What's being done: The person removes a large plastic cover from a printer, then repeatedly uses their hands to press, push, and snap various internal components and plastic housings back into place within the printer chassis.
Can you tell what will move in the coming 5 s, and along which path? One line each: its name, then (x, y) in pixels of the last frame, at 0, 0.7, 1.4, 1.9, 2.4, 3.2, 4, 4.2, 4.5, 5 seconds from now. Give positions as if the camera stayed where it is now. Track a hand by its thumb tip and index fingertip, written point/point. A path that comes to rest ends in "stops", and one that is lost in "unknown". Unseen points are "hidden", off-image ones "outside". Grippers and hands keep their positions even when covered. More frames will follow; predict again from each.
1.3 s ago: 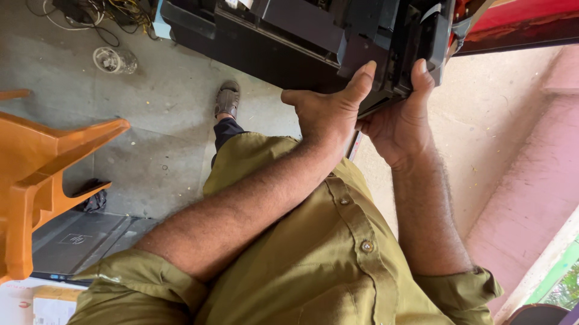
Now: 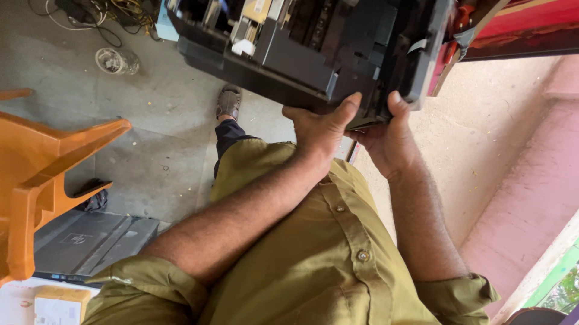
black open printer chassis: (312, 45) (315, 58) (324, 60) (324, 62) (325, 60) (322, 68) (320, 79) (323, 80) (324, 77) (326, 74)
left hand: (355, 100)/(304, 101) (352, 109)/(313, 101) (358, 107)/(318, 99) (357, 105)/(317, 98) (356, 106)/(324, 96) (347, 118)/(317, 101) (343, 118)/(315, 102) (344, 120)/(314, 103) (344, 119)/(315, 103) (341, 118)/(325, 102)
right hand: (403, 95)/(360, 93) (382, 99)/(439, 65) (400, 96)/(421, 63) (400, 97)/(424, 61) (404, 99)/(426, 56) (384, 111)/(423, 68) (372, 121)/(413, 78) (372, 121)/(415, 77) (368, 116)/(414, 79) (388, 124)/(365, 103)

